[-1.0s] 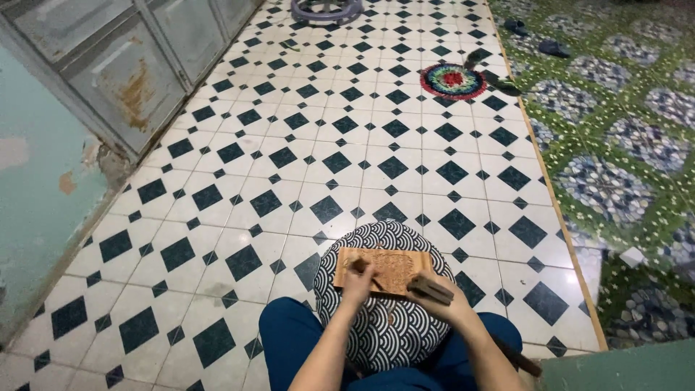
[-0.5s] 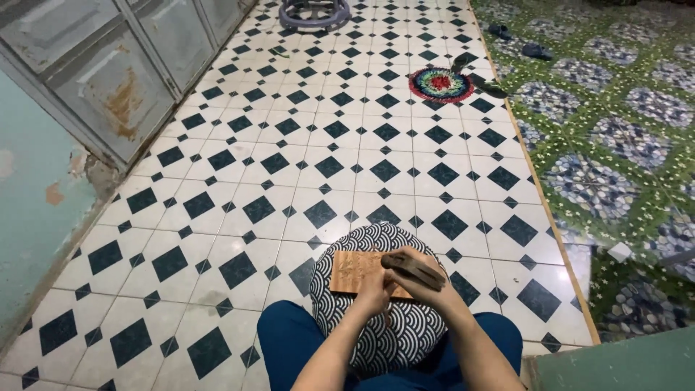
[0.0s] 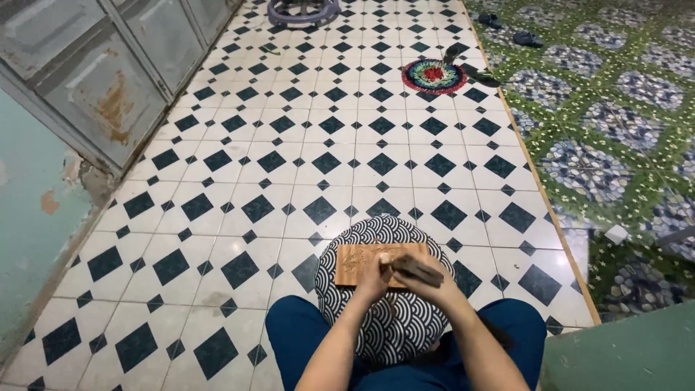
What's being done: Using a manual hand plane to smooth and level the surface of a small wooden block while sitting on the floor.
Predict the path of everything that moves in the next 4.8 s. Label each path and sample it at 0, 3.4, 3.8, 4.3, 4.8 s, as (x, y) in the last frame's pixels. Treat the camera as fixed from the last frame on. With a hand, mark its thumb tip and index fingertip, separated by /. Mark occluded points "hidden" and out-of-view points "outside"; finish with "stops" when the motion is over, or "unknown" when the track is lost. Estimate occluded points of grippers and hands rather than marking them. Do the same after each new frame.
dark wooden mallet: (418, 270) outside (418, 273) (425, 271) (424, 275)
right hand: (392, 270)/(395, 262) outside (399, 305)/(400, 290) (395, 275)/(398, 266) (394, 273)/(396, 258)

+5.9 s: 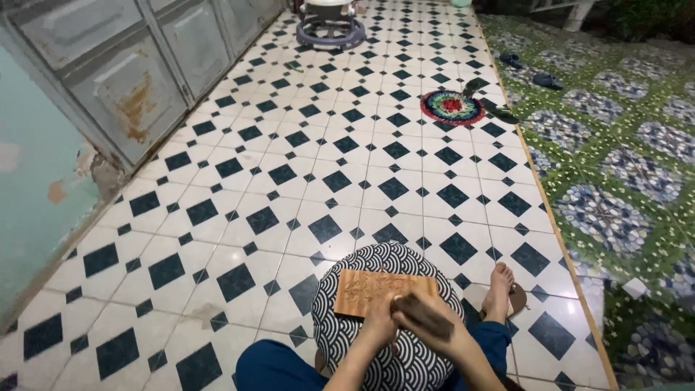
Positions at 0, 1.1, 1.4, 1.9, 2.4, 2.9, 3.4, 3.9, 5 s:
wooden-handled carving chisel: (395, 304) (397, 311) (398, 313) (362, 301) (388, 295) (381, 291) (369, 284) (391, 297) (388, 295)
dark wooden mallet: (424, 315) (436, 323) (438, 326) (432, 341) (429, 310) (434, 310) (469, 311) (418, 302) (421, 309)
left hand: (401, 307)/(403, 303) (403, 316)/(404, 313) (405, 305)/(405, 312) (375, 301)/(370, 296) (391, 297)/(391, 291) (388, 291)/(382, 287) (381, 292)/(374, 285) (408, 297)/(403, 291) (393, 291)/(396, 291)
right hand: (393, 315)/(403, 288) (404, 319)/(406, 305) (408, 325)/(408, 309) (401, 341)/(411, 339) (397, 306)/(397, 286) (401, 309)/(402, 288) (438, 303)/(442, 278) (388, 303)/(388, 286) (390, 309)/(390, 291)

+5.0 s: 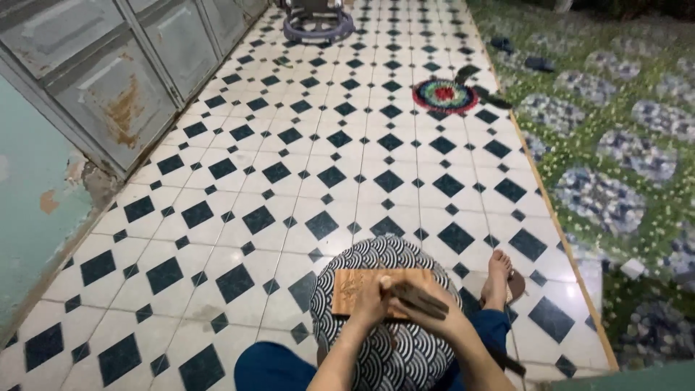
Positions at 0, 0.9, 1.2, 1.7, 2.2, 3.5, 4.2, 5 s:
wooden-handled carving chisel: (386, 288) (390, 292) (394, 290) (366, 281) (378, 284) (387, 287) (384, 286) (393, 296)
dark wooden mallet: (418, 300) (421, 290) (426, 294) (420, 303) (413, 302) (421, 292) (413, 289) (431, 307)
left hand: (391, 283)/(393, 283) (398, 286)/(394, 286) (401, 291)/(401, 272) (378, 276)/(372, 276) (384, 276)/(384, 283) (396, 291)/(395, 293) (392, 290)/(393, 274) (394, 299)/(391, 300)
right hand: (387, 301)/(387, 283) (389, 288)/(391, 274) (394, 292)/(397, 282) (389, 304)/(396, 294) (385, 306)/(387, 290) (389, 293)/(394, 280) (383, 295)/(387, 282) (400, 305)/(406, 293)

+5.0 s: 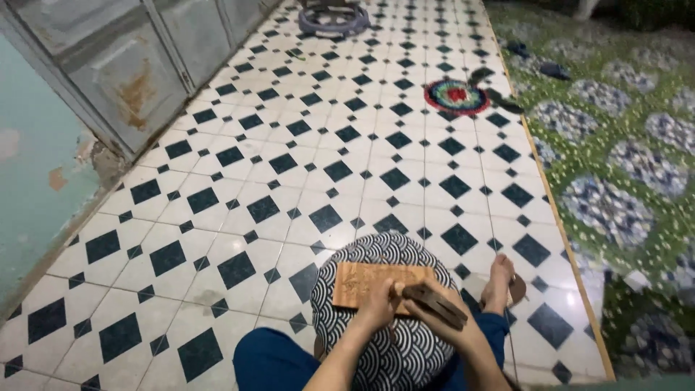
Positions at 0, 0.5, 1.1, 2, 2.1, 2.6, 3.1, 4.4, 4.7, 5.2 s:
wooden-handled carving chisel: (396, 292) (391, 291) (399, 292) (386, 284) (376, 278) (395, 291) (390, 290) (377, 280) (401, 295) (396, 290)
dark wooden mallet: (435, 305) (432, 309) (434, 301) (430, 307) (430, 314) (422, 294) (428, 300) (433, 311) (433, 298) (430, 296)
left hand: (397, 295)/(394, 296) (395, 293)/(398, 282) (402, 298)/(406, 296) (392, 287)/(391, 277) (386, 281)/(381, 279) (402, 290)/(401, 279) (400, 286)/(402, 282) (391, 279)/(389, 284) (406, 294)/(408, 298) (403, 289)/(403, 294)
right hand: (404, 301)/(410, 290) (401, 308)/(403, 281) (401, 297)/(404, 274) (398, 309)/(405, 283) (400, 315)/(408, 304) (393, 292)/(394, 281) (396, 298)/(397, 282) (404, 311)/(404, 298) (401, 291)/(402, 273) (401, 298)/(400, 279)

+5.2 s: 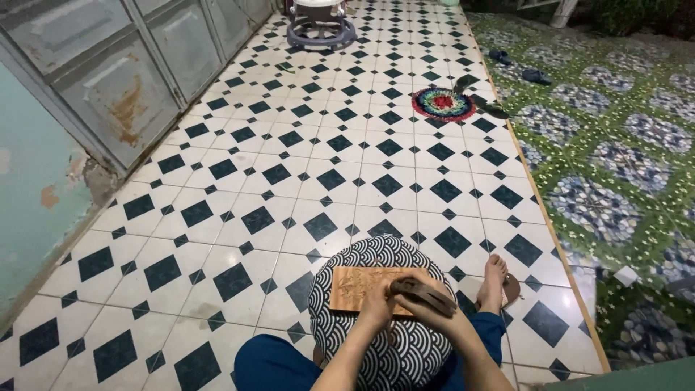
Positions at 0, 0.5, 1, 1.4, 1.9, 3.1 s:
wooden-handled carving chisel: (391, 292) (394, 293) (390, 289) (378, 286) (393, 295) (387, 290)
left hand: (398, 291)/(397, 296) (396, 292)/(396, 300) (396, 287)/(397, 281) (383, 289)/(382, 275) (410, 284)/(416, 290) (395, 291)/(391, 283)
right hand: (395, 298)/(393, 280) (395, 291)/(394, 274) (398, 287)/(400, 270) (392, 305)/(391, 297) (396, 297)/(397, 282) (402, 290)/(404, 270)

